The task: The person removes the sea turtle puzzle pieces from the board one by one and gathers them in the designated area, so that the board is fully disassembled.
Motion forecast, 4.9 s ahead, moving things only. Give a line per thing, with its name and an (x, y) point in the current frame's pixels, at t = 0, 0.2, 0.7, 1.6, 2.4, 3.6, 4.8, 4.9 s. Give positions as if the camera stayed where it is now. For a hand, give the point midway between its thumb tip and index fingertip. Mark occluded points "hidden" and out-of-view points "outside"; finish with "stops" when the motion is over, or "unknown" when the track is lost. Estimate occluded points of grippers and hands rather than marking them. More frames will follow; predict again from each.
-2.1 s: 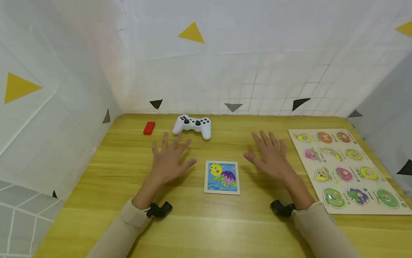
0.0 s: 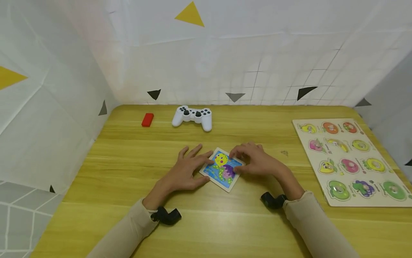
yellow and blue turtle face puzzle piece: (220, 157) (220, 157) (219, 155) (218, 156) (218, 156) (226, 138) (227, 130) (226, 129)
right hand: (236, 165) (232, 159) (227, 156) (226, 155) (221, 157) (230, 135) (231, 129) (230, 128)

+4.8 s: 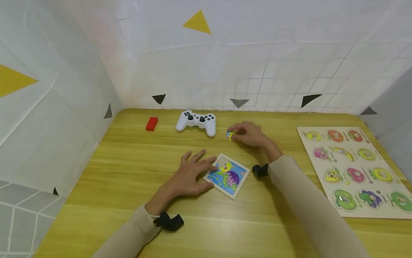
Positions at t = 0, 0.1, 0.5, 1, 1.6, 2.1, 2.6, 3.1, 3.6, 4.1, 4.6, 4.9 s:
right hand: (234, 135) (234, 133) (234, 130) (233, 150) (230, 163) (229, 163) (228, 164) (229, 165) (229, 164) (230, 163) (231, 160) (232, 157)

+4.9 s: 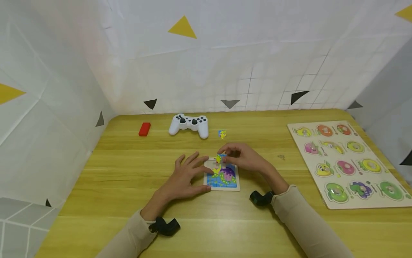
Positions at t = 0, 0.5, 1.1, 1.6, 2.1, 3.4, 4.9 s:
blue and yellow puzzle edge piece: (221, 158) (223, 152) (230, 143) (233, 139) (233, 135) stops
right hand: (225, 157) (228, 151) (235, 142) (238, 137) (239, 134) (238, 133) (242, 130)

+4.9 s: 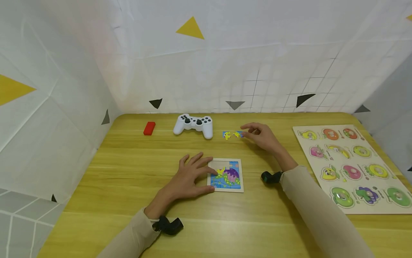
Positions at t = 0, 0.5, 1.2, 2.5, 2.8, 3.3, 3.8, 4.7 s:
right hand: (246, 131) (245, 145) (237, 171) (237, 171) (236, 165) (237, 166) (237, 166) (242, 160)

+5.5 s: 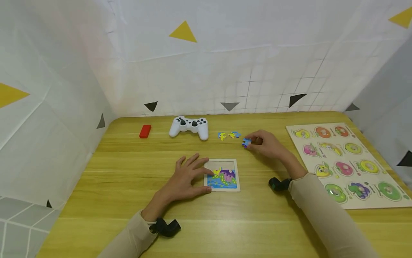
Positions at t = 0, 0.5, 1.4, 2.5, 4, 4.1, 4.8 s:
blue and purple puzzle corner piece: (247, 143) (248, 138) (248, 134) stops
right hand: (251, 143) (253, 138) (253, 133) (253, 133) (235, 148) (232, 152) (220, 175)

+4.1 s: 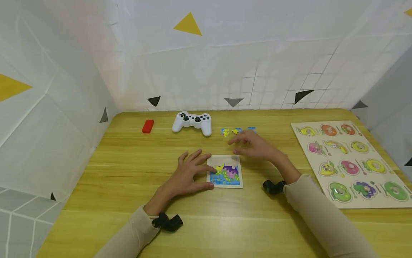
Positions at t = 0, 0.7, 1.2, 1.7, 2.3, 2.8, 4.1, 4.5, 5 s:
blue and yellow turtle flipper puzzle piece: (218, 171) (217, 173) (217, 174) (217, 174) (217, 174) (217, 174) (221, 160) (225, 152) (226, 148)
right hand: (235, 149) (223, 172) (224, 175) (224, 175) (223, 175) (221, 174) (229, 159) (232, 150) (232, 146)

